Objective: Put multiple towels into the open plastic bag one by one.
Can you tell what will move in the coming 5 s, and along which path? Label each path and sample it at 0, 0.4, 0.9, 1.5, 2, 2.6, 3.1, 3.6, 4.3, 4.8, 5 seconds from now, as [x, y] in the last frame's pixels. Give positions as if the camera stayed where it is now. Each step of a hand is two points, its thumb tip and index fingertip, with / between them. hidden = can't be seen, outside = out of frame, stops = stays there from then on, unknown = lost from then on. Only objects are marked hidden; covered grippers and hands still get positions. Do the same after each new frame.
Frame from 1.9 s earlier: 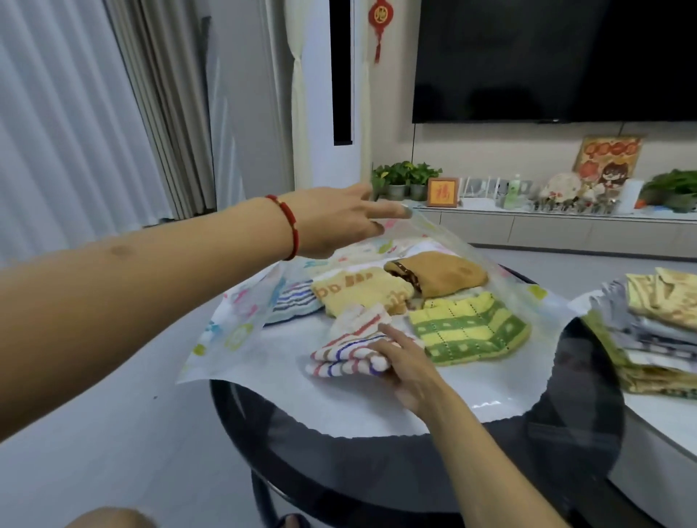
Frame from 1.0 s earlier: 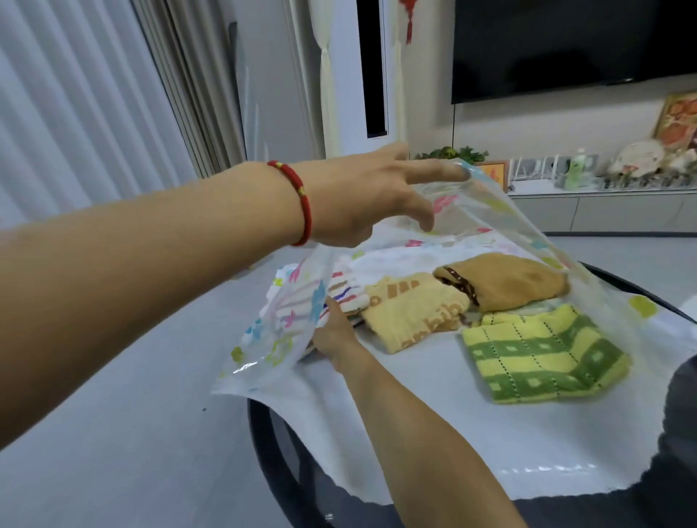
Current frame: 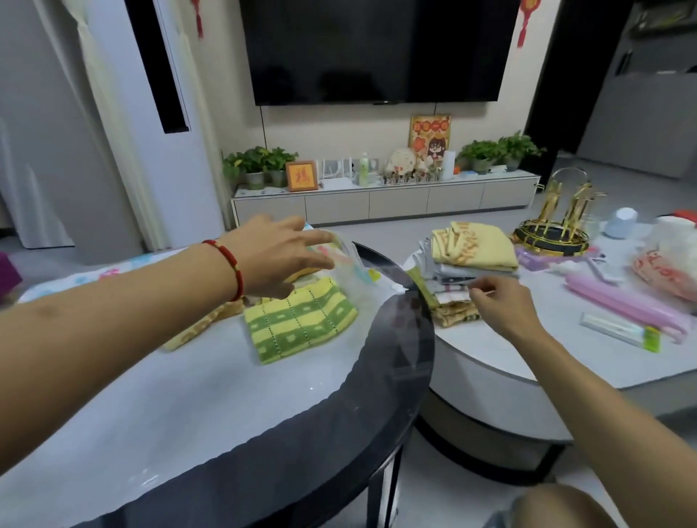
clear floral plastic bag: [196, 348] [237, 334] [205, 354] [190, 361] [187, 357] [193, 351] [212, 345] [177, 354] [194, 342] stops
yellow towel with orange lettering: [474, 246] [466, 245] [475, 238] [252, 309] [300, 299] stops
gray towel: [457, 269] [457, 269] [457, 269] [457, 269] [457, 269] [453, 256] [453, 255] [436, 287] [177, 358] [174, 331] [185, 347]
left hand: [292, 282]/[335, 259] [306, 280]/[341, 257] [262, 257]/[322, 261] [202, 273]/[253, 209] [221, 276]/[261, 218] [271, 308]/[291, 257] [283, 304]/[299, 261] [233, 292]/[269, 251] [123, 251]/[190, 216] [132, 277]/[201, 237] [167, 298]/[206, 238]
right hand: [476, 292]/[468, 291] [475, 250]/[491, 242] [483, 228]/[483, 208] [279, 309]/[270, 282] [303, 323]/[308, 303] [471, 257]/[475, 255] [469, 259]/[469, 246] [451, 265]/[440, 243] [181, 380]/[201, 357] [160, 366]/[195, 333] [188, 383]/[193, 347]

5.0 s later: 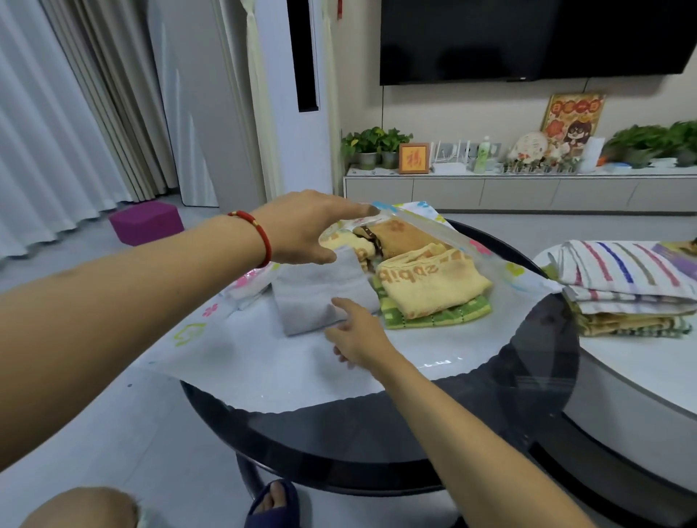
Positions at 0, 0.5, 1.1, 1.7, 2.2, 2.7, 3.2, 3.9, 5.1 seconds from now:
clear floral plastic bag: [354, 299] [358, 310] [386, 297] [328, 304] [333, 290] [336, 289] [344, 296] [348, 303] [348, 305]
white towel with red and blue stripes: [623, 275] [623, 275] [621, 262] [556, 376] [280, 309] [241, 288] [264, 325] stops
yellow towel with orange lettering: hidden hidden hidden hidden [544, 280] [544, 280] [544, 280] [544, 280] [657, 312]
left hand: [337, 252]/[376, 203] [450, 273]/[476, 227] [462, 269]/[479, 230] [342, 290]/[361, 239] [298, 247]/[317, 184] [305, 242]/[322, 180] [314, 252]/[328, 191] [420, 276]/[446, 239] [417, 252]/[445, 214]
right hand: [330, 331]/[333, 301] [626, 276]/[617, 283] [653, 275]/[642, 255] [543, 284]/[509, 268] [293, 324]/[303, 298] [197, 310]/[225, 279] [343, 315]/[349, 307] [579, 284]/[557, 290] [640, 292]/[611, 241]

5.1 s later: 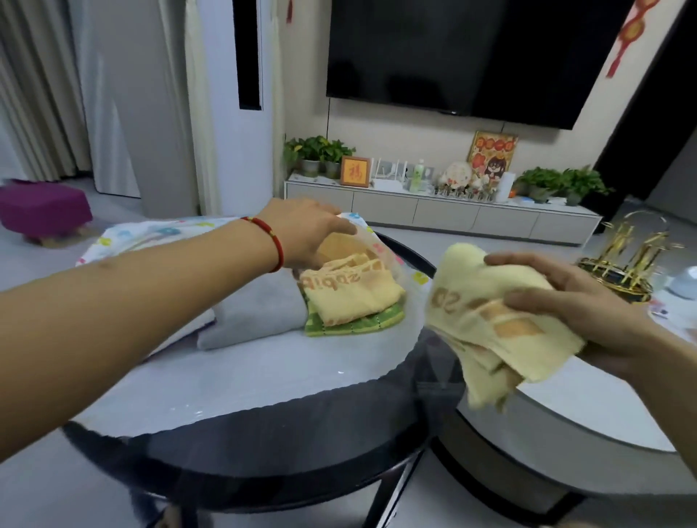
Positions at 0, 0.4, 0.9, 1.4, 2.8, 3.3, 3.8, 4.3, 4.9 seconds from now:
clear floral plastic bag: [256, 310] [252, 304] [258, 307] [274, 300] [254, 313] [257, 299] [259, 308] [282, 305] [305, 299]
yellow towel with orange lettering: [495, 321] [312, 262] [333, 277] stops
green and yellow checked towel: hidden [492, 293] [492, 293] [492, 293] [330, 363] [239, 282] [244, 306] stops
yellow towel with orange lettering: hidden [491, 314] [491, 314] [491, 314] [491, 314] [491, 314] [491, 314] [491, 314] [507, 301]
left hand: [329, 260]/[358, 225] [311, 221]/[346, 176] [328, 237]/[357, 197] [393, 278]/[419, 259] [277, 247]/[296, 208] [294, 213]/[298, 175] [325, 254]/[339, 223] [415, 289]/[423, 274] [413, 285]/[420, 271]
right hand: [502, 305]/[486, 259] [318, 263]/[327, 246] [385, 308]/[372, 313] [509, 307]/[514, 303] [339, 315]/[337, 308] [248, 308]/[249, 294] [330, 324]/[321, 314] [517, 324]/[513, 319] [509, 310]/[503, 297]

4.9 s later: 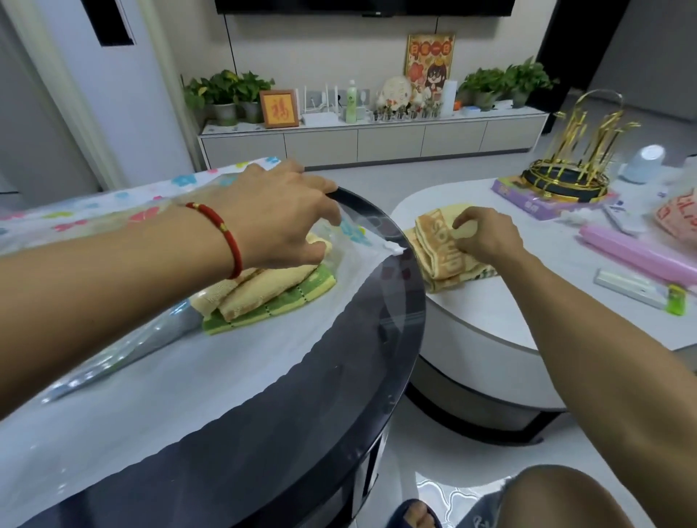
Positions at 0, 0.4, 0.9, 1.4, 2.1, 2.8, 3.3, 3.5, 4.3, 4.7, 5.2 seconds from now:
clear floral plastic bag: [169, 299] [86, 332] [76, 337] [35, 346] [63, 336] [175, 302] [148, 306] [98, 321] [72, 326] [38, 327] [1, 319]
yellow towel with orange lettering: [449, 242] [475, 390] outside outside [163, 242] stops
green and white striped towel: [482, 280] [482, 280] [482, 280] [482, 280] [482, 280] [453, 249] [469, 286] [486, 324] [100, 409] outside outside
left hand: [326, 243]/[336, 220] [216, 250]/[255, 213] [43, 264]/[70, 201] outside/[26, 120] [120, 240]/[150, 174] [330, 250]/[337, 221] [296, 252]/[316, 224] [210, 270]/[237, 237] outside/[41, 240] outside outside
right hand: [463, 241]/[455, 227] [467, 263]/[473, 240] [147, 331]/[144, 294] [83, 335]/[60, 299] [247, 319]/[228, 316] [472, 237]/[473, 223] [466, 288]/[484, 276] [486, 302]/[500, 295] [133, 413]/[141, 357] outside outside

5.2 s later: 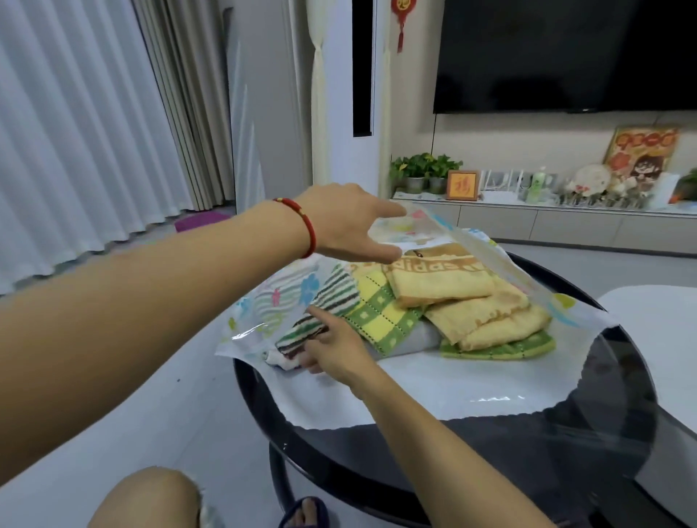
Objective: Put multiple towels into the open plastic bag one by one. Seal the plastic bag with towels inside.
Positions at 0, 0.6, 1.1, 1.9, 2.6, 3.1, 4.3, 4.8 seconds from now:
clear floral plastic bag: [414, 305] [392, 322] [408, 309] [423, 313] [372, 312] [388, 310] [429, 320] [431, 323]
green and white striped towel: [310, 307] [318, 294] stops
left hand: [404, 250]/[407, 206] [400, 364]/[418, 331] [385, 379]/[396, 360] [209, 348]/[207, 332] [202, 348]/[206, 361] [428, 398]/[433, 375] [616, 425]/[616, 420] [592, 422]/[588, 416]
right hand: [313, 344]/[305, 307] [498, 369]/[488, 331] [496, 408]/[470, 368] [333, 398]/[333, 374] [240, 370]/[228, 363] [504, 358]/[501, 347] [643, 405]/[661, 424] [635, 407]/[649, 418]

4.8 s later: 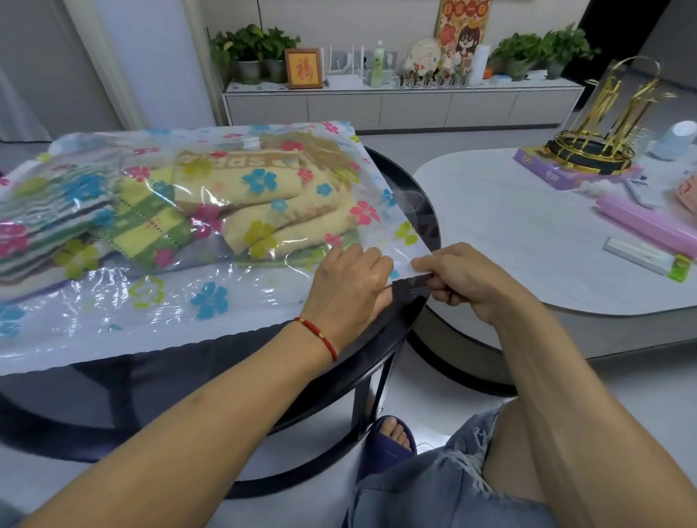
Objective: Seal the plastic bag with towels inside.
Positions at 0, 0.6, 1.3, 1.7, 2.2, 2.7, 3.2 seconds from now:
clear floral plastic bag: [202, 229] [170, 225] [159, 224] [141, 241] [146, 242] [133, 240] [141, 240]
left hand: [378, 288]/[372, 285] [299, 300]/[293, 297] [180, 320]/[170, 319] [91, 344]/[85, 348] outside outside outside
right hand: [415, 263]/[424, 270] [325, 294]/[322, 296] [297, 321]/[254, 298] [168, 337]/[136, 298] [204, 346]/[176, 334] [37, 381]/[17, 371] [54, 378]/[25, 378]

